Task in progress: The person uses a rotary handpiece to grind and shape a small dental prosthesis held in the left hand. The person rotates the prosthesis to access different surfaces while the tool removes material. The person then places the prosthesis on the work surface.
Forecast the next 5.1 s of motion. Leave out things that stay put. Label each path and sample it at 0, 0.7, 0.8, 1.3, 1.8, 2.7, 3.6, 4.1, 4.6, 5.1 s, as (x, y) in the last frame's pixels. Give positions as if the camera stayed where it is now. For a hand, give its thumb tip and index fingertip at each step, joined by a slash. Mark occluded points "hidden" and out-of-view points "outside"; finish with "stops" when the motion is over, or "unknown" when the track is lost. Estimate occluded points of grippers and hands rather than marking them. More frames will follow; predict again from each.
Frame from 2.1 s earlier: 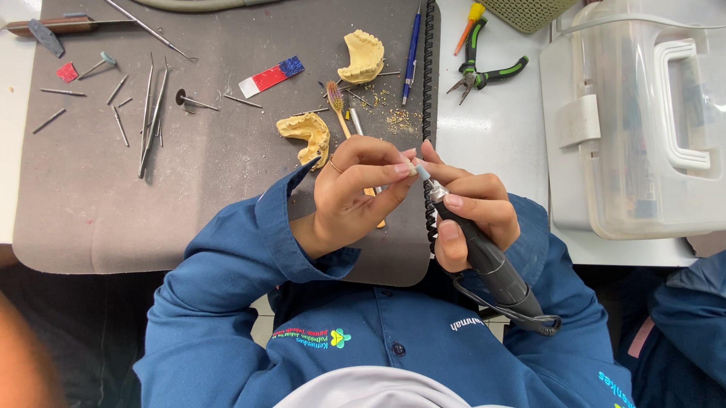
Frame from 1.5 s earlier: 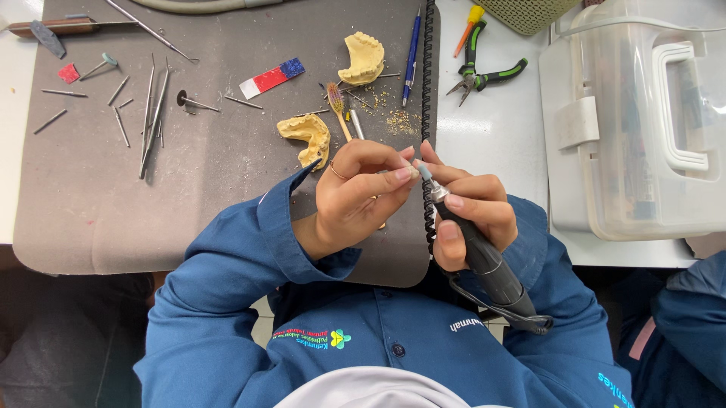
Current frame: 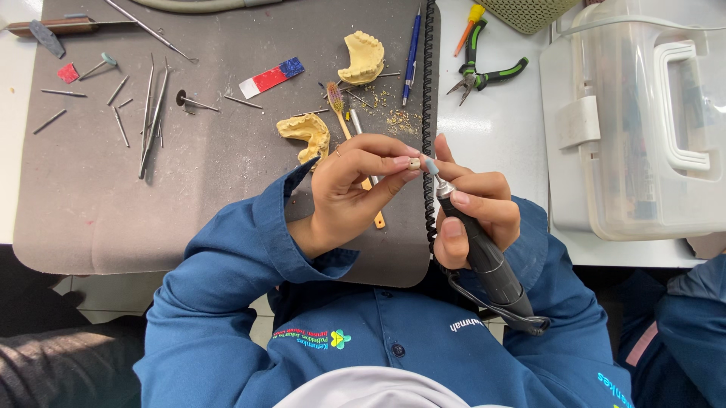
right hand: (454, 215)/(465, 195) (455, 215)/(459, 196) (455, 214)/(458, 197) (450, 219)/(454, 201) (448, 221)/(451, 201) (447, 222)/(447, 203) (449, 220)/(450, 199) (450, 217)/(453, 196) (446, 216)/(448, 197) (452, 216)/(455, 195)

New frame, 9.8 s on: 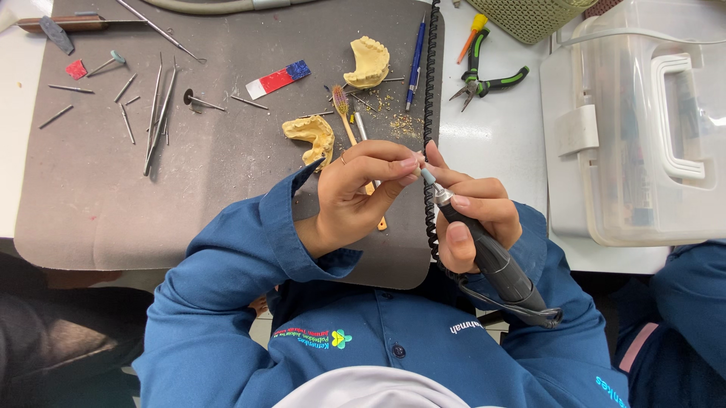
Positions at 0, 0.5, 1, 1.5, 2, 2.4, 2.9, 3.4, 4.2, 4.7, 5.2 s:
black rotary handpiece: (490, 254) (487, 254) (493, 249) (491, 242) (497, 247) (494, 247) (492, 248) (486, 248) stops
small tooth-colored dental prosthesis: (417, 171) (417, 169) (418, 160) (423, 153) (424, 154) (423, 160) (421, 161) (414, 164) (417, 160) (420, 161) (422, 164)
left hand: (412, 178)/(409, 166) (415, 179)/(408, 167) (413, 170)/(411, 151) (416, 166)/(409, 154) (416, 166)/(411, 153) (416, 172)/(394, 142) (414, 173)/(390, 139) (409, 175)/(401, 150) (404, 163)/(412, 154) (410, 165)/(419, 153) (411, 167)/(420, 155)
right hand: (461, 223)/(461, 198) (457, 218)/(461, 197) (464, 216)/(470, 193) (461, 206)/(468, 183) (468, 209)/(473, 186) (466, 213)/(471, 189) (462, 213)/(467, 190) (459, 211)/(466, 190) (450, 209)/(459, 190) stops

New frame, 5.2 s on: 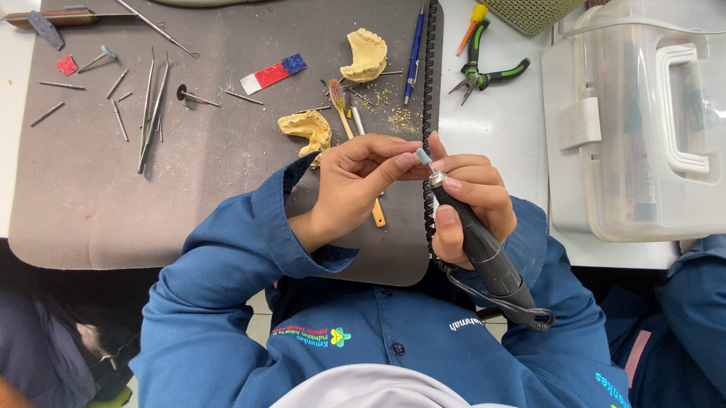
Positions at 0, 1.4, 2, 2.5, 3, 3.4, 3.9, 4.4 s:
black rotary handpiece: (481, 244) (443, 368) (478, 388) (477, 357) (471, 316) (464, 300) (466, 294) (461, 301)
small tooth-colored dental prosthesis: (415, 158) (366, 218) (370, 231) (379, 226) (392, 212) (390, 206) (396, 206) (390, 213)
left hand: (403, 161)/(413, 148) (342, 219)/(352, 199) (361, 236)/(368, 218) (370, 228)/(381, 219) (384, 218)/(394, 202) (381, 209)/(395, 196) (388, 210)/(392, 200) (385, 216)/(387, 207)
right hand: (447, 202)/(455, 183) (395, 309)/(404, 290) (429, 342)/(450, 332) (431, 308)/(445, 297) (431, 275)/(442, 260) (428, 263)/(436, 246) (431, 255)/(435, 238) (426, 264)/(432, 250)

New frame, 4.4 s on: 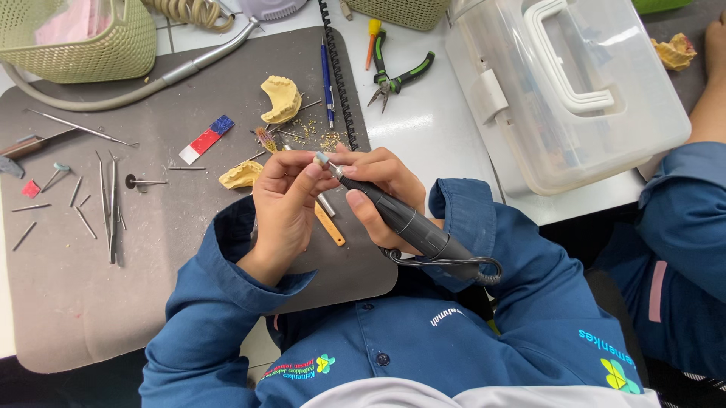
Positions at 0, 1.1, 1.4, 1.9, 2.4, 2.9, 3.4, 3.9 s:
black rotary handpiece: (402, 219) (404, 218) (400, 217) (396, 216) (400, 214) (389, 212) stops

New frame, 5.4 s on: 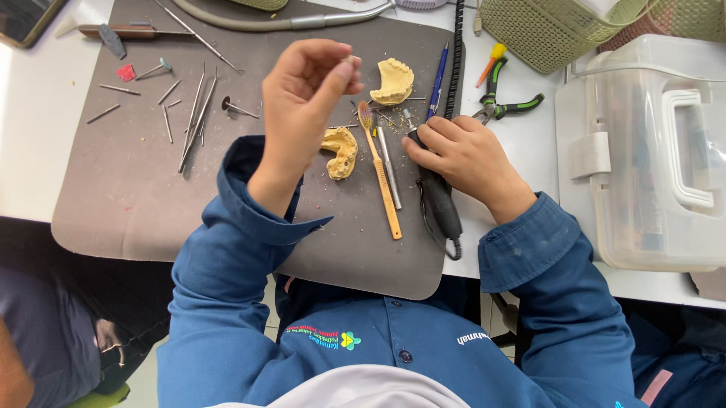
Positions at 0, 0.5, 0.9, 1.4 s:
black rotary handpiece: (434, 187) (441, 197) (448, 203) (461, 201)
small tooth-colored dental prosthesis: (351, 60) (381, 93) stops
left hand: (343, 70)/(343, 51) (376, 99)/(380, 86) stops
right hand: (430, 149)/(410, 142) (447, 165)/(427, 148) (456, 159)/(428, 141) (464, 152)/(442, 133)

